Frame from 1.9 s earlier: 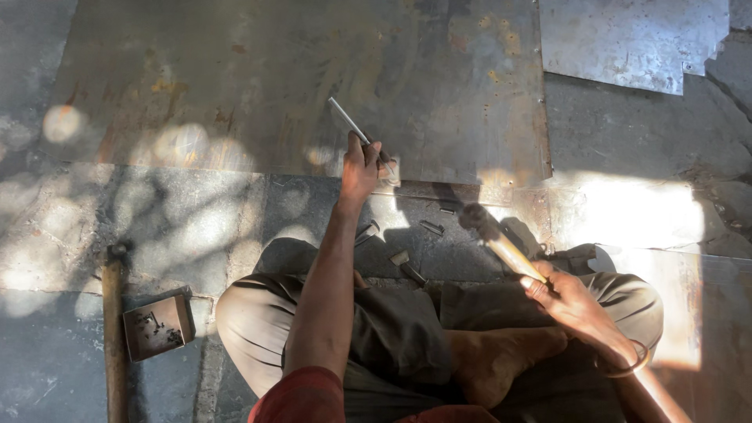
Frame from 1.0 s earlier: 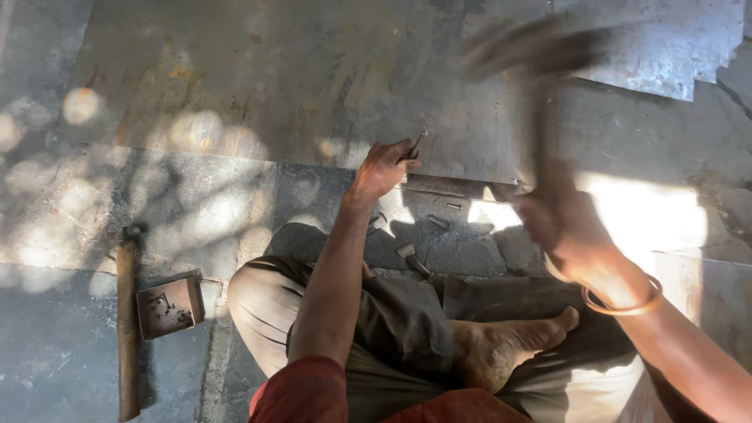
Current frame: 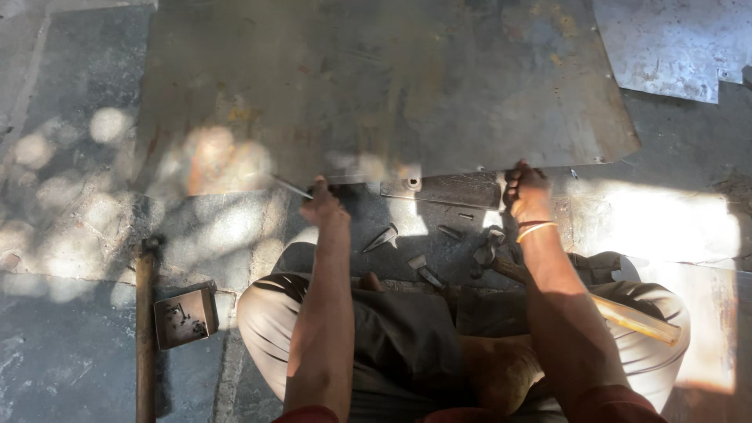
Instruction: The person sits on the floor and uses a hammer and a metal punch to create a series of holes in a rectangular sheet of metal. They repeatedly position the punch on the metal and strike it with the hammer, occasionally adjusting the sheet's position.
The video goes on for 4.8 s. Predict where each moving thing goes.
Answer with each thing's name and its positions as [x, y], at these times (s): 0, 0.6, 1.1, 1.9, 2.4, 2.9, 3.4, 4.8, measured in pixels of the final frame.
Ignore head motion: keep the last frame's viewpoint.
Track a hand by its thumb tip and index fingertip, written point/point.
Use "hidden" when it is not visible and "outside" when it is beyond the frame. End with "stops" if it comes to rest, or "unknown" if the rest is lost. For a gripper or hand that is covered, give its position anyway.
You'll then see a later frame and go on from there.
ball-peen hammer with light wooden handle: [593, 305] [593, 305] [545, 289] [700, 214] [532, 253] [576, 303] [576, 303] [554, 252]
long metal punch: [304, 194] [351, 182] [384, 138] [425, 155] [415, 152] [240, 222] [334, 161] [389, 133]
large rust-stained metal sheet: [376, 88] [395, 87] [380, 95] [380, 95] [380, 95] [386, 82] [512, 85] [501, 89]
left hand: [319, 179]/[324, 184] [363, 183]/[364, 195] [402, 159]/[402, 157] [414, 166]/[422, 167] [413, 159]/[411, 156] [258, 210]/[261, 204] [356, 174]/[346, 174] [405, 157]/[406, 153]
right hand: [519, 162]/[515, 169] [540, 170]/[532, 177] [565, 298]/[567, 308] [614, 186]/[604, 179] [548, 271]/[564, 256] [450, 166]/[451, 180] [553, 174]/[543, 182] [556, 277]/[550, 264]

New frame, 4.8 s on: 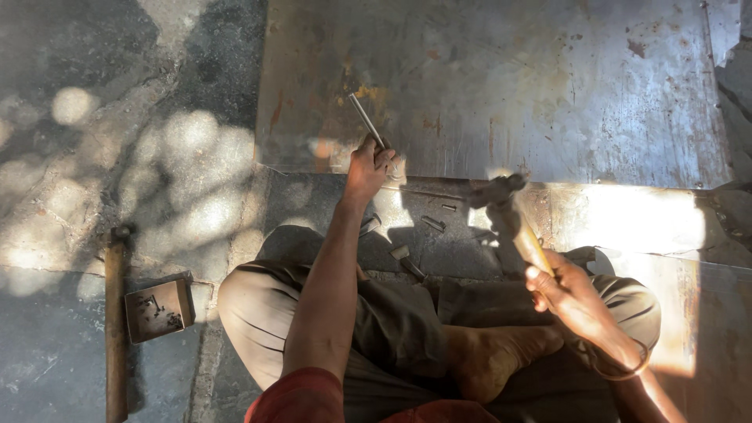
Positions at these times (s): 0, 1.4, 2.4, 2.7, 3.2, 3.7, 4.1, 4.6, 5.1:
ball-peen hammer with light wooden handle: [532, 250] [614, 110] [554, 288] [554, 288] [554, 288] [554, 288] [530, 278] [555, 243] [539, 189]
long metal punch: [371, 127] [409, 144] [304, 96] [244, 180] [348, 147] [355, 151] [363, 131] [403, 141] [408, 152]
large rust-stained metal sheet: [488, 85] [488, 85] [488, 85] [499, 71] [545, 67] [565, 72] [558, 68] stops
left hand: [387, 151]/[388, 148] [399, 161]/[404, 160] [328, 127]/[327, 125] [262, 173]/[256, 183] [365, 166]/[361, 164] [370, 171]/[365, 173] [378, 147]/[374, 141] [407, 158]/[403, 160] [407, 160]/[415, 155]
right hand: [534, 273]/[528, 260] [529, 209]/[534, 152] [463, 234]/[461, 227] [438, 183]/[435, 192] [521, 160]/[518, 164] [518, 163]/[514, 168] [535, 277]/[539, 275] [558, 262]/[544, 250] [530, 217]/[532, 186]

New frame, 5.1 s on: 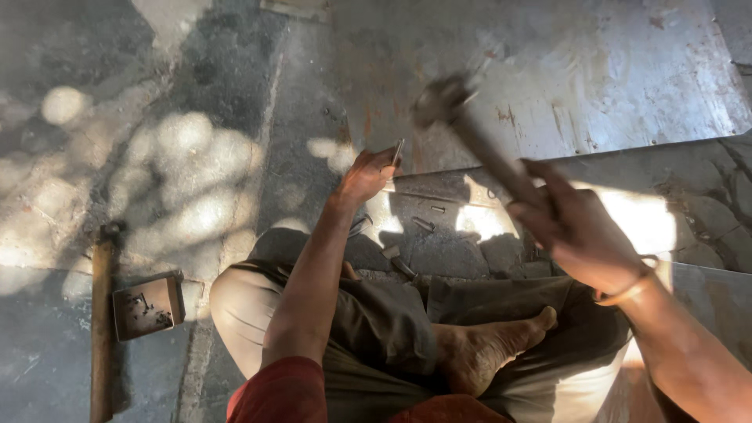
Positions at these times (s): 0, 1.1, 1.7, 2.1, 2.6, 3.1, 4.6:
ball-peen hammer with light wooden handle: [505, 174] [546, 283] [546, 283] [546, 283] [546, 283] [546, 283] [514, 165]
long metal punch: [396, 156] [323, 134] [332, 145] [288, 151] [266, 157] [261, 151] [415, 161]
large rust-stained metal sheet: [535, 73] [547, 49] [534, 129] [451, 54] [332, 66] [331, 65] [326, 57]
left hand: [396, 164]/[403, 160] [327, 134]/[342, 151] [354, 139]/[352, 144] [319, 137]/[321, 143] [289, 151]/[288, 157] [277, 149]/[279, 147] [419, 165]/[416, 162]
right hand: [509, 211]/[511, 183] [450, 165]/[447, 172] [585, 258]/[584, 279] [583, 155]/[572, 151] [467, 147]/[462, 158] [424, 175]/[424, 179] [529, 188]/[528, 183]

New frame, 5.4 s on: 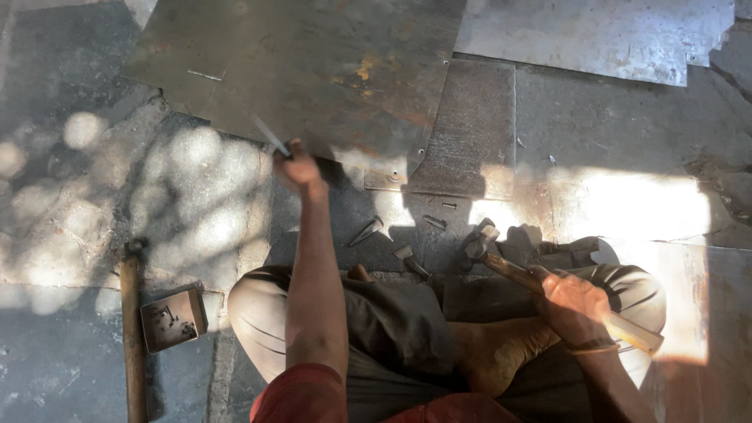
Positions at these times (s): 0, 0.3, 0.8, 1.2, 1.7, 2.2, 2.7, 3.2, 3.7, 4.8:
ball-peen hammer with light wooden handle: [538, 286] [536, 287] [532, 280] [526, 260] [639, 193] [635, 174] [525, 296] [514, 302] [511, 302] [568, 112]
long metal punch: [281, 147] [290, 155] [335, 171] [350, 139] [391, 147] [403, 153] [305, 126] [340, 168] [329, 126] [398, 151]
large rust-stained metal sheet: [305, 65] [304, 66] [330, 77] [321, 84] [321, 84] [321, 84] [332, 77] [366, 78] [367, 81] [359, 85]
left hand: [304, 142]/[301, 144] [312, 148]/[309, 154] [357, 169]/[355, 173] [365, 146]/[363, 144] [399, 159]/[397, 161] [395, 163]/[396, 165] [328, 145]/[332, 147] [360, 169]/[355, 175] [358, 151]/[360, 153] [394, 166]/[399, 166]
right hand: [549, 281]/[561, 292] [545, 286]/[555, 293] [541, 285]/[552, 292] [538, 279]/[539, 267] [587, 257]/[581, 266] [514, 185]/[517, 152] [515, 294]/[509, 295] [501, 297]/[498, 299] [499, 298]/[494, 298] [525, 195]/[527, 166]

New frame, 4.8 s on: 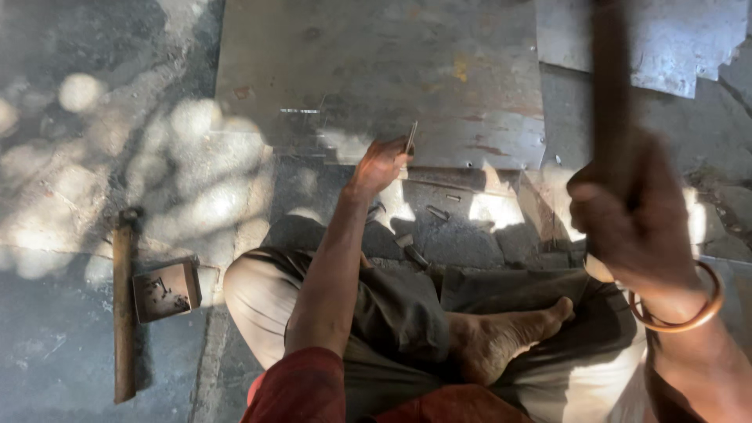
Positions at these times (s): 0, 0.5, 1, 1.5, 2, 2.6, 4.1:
ball-peen hammer with light wooden handle: [611, 112] [508, 223] [517, 301] [515, 295] [508, 290] [607, 169] [551, 271]
long metal punch: [411, 141] [405, 138] [272, 151] [349, 145] [365, 126] [405, 134] [247, 99]
large rust-stained metal sheet: [382, 71] [382, 71] [377, 65] [420, 60] [416, 70] [416, 70] [435, 64]
left hand: [406, 156]/[410, 156] [406, 147]/[406, 144] [302, 145]/[304, 153] [371, 153]/[371, 163] [382, 140]/[382, 136] [404, 147]/[400, 156] [271, 116]/[270, 119]
right hand: [547, 194]/[551, 166] [507, 255]/[503, 231] [501, 300]/[501, 304] [503, 296]/[496, 298] [498, 292]/[488, 288] [553, 241]/[547, 225] [452, 152]/[450, 159]

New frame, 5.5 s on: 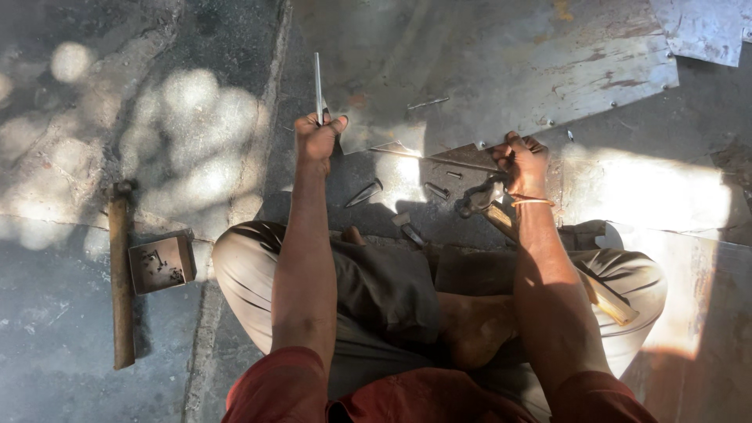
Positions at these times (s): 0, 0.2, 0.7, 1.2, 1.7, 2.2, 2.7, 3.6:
ball-peen hammer with light wooden handle: [576, 276] [576, 276] [576, 276] [576, 276] [576, 276] [576, 276] [576, 276] [540, 264]
long metal punch: [318, 98] [323, 95] [310, 90] [315, 139] [318, 100] [321, 99] [325, 102] [360, 96]
large rust-stained metal sheet: [476, 61] [484, 56] [483, 46] [500, 38] [481, 61] [484, 75] [493, 79] [476, 50]
left hand: [344, 118]/[334, 123] [347, 118]/[338, 122] [336, 112]/[331, 114] [339, 149]/[332, 149] [347, 132]/[338, 136] [347, 124]/[339, 128] [349, 128]/[341, 132] [385, 110]/[379, 105]
right hand: [510, 134]/[509, 140] [512, 137]/[511, 141] [509, 120]/[507, 123] [538, 122]/[529, 134] [513, 153]/[512, 155] [513, 147]/[513, 157] [516, 141]/[514, 153] [559, 259]/[564, 277]

